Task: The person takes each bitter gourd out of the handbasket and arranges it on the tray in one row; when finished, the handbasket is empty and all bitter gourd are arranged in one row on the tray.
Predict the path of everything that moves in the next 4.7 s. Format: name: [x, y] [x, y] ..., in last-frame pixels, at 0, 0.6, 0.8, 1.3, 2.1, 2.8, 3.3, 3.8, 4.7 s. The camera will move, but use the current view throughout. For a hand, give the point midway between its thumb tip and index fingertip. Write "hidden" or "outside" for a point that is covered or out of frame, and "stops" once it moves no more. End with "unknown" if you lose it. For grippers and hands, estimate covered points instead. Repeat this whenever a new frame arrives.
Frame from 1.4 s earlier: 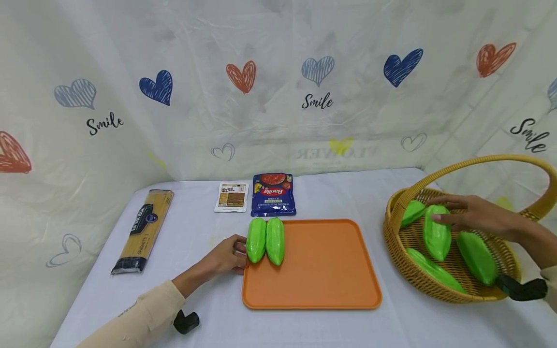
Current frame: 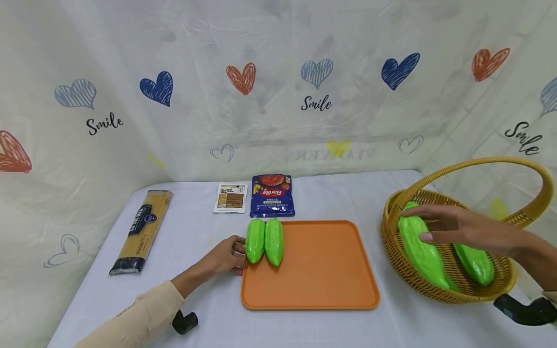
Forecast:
green bitter gourd: [421, 248] [381, 252] [363, 250] [330, 245] [306, 242] [293, 241] stops
right hand: [419, 225] [380, 230] [362, 230] [331, 228] [307, 226] [296, 225] [295, 225] [299, 223] [318, 223]

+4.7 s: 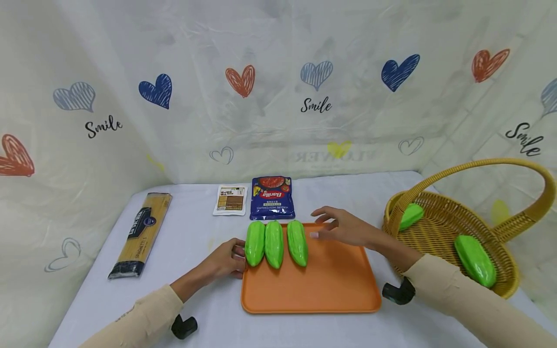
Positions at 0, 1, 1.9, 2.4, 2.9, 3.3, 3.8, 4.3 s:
right hand: [319, 226] [373, 249] [429, 226] [427, 208] [425, 209] [420, 210] [411, 209] [410, 211]

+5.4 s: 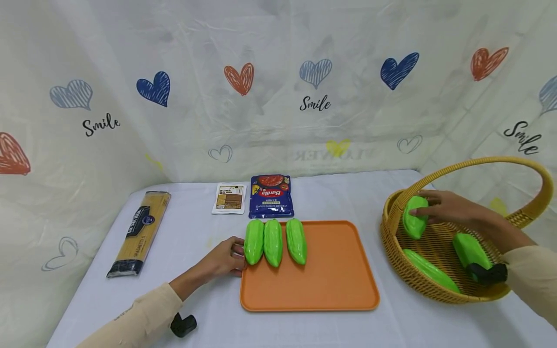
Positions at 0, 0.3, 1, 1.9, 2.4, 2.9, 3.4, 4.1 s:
green bitter gourd: [415, 217] [420, 220] [431, 240] [426, 269] [404, 275] [368, 269] [345, 254] [323, 244]
right hand: [424, 202] [428, 204] [432, 219] [421, 244] [400, 251] [366, 248] [345, 237] [324, 230]

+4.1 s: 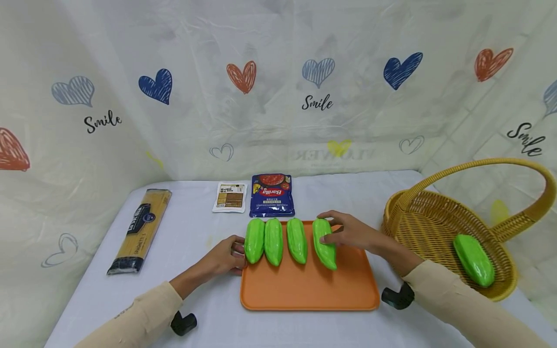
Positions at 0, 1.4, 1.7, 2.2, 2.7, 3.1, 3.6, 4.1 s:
green bitter gourd: [324, 244] [310, 239] stops
right hand: [325, 229] [315, 224] [319, 223] [337, 224] [363, 234] [395, 243] [429, 234] [446, 217]

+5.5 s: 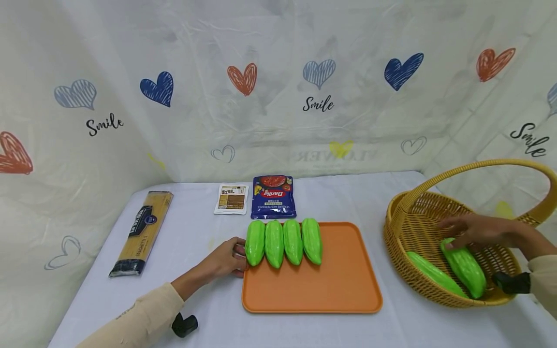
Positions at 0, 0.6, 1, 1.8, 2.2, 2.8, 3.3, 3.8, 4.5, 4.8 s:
green bitter gourd: [464, 266] [463, 265] [458, 261] [453, 252] [448, 251] [442, 260] [428, 266] [413, 268] [387, 266] [371, 261]
right hand: [450, 236] [453, 246] [447, 241] [442, 229] [439, 226] [430, 232] [418, 238] [403, 241] [383, 240] [366, 237]

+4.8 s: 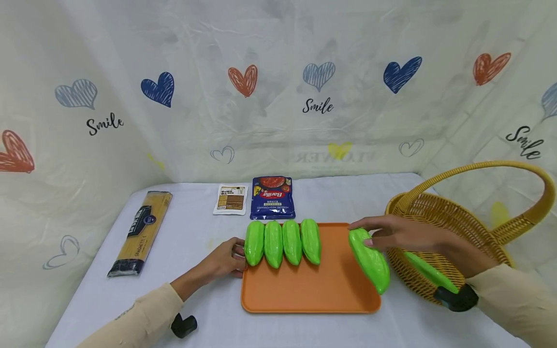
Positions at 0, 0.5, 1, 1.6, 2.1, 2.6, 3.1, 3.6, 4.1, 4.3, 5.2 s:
green bitter gourd: [370, 260] [347, 258] [337, 247] [331, 243] stops
right hand: [365, 237] [345, 240] [338, 229] [334, 226] [333, 226] [334, 226] [339, 218] [348, 232] [382, 247] [398, 249] [420, 244]

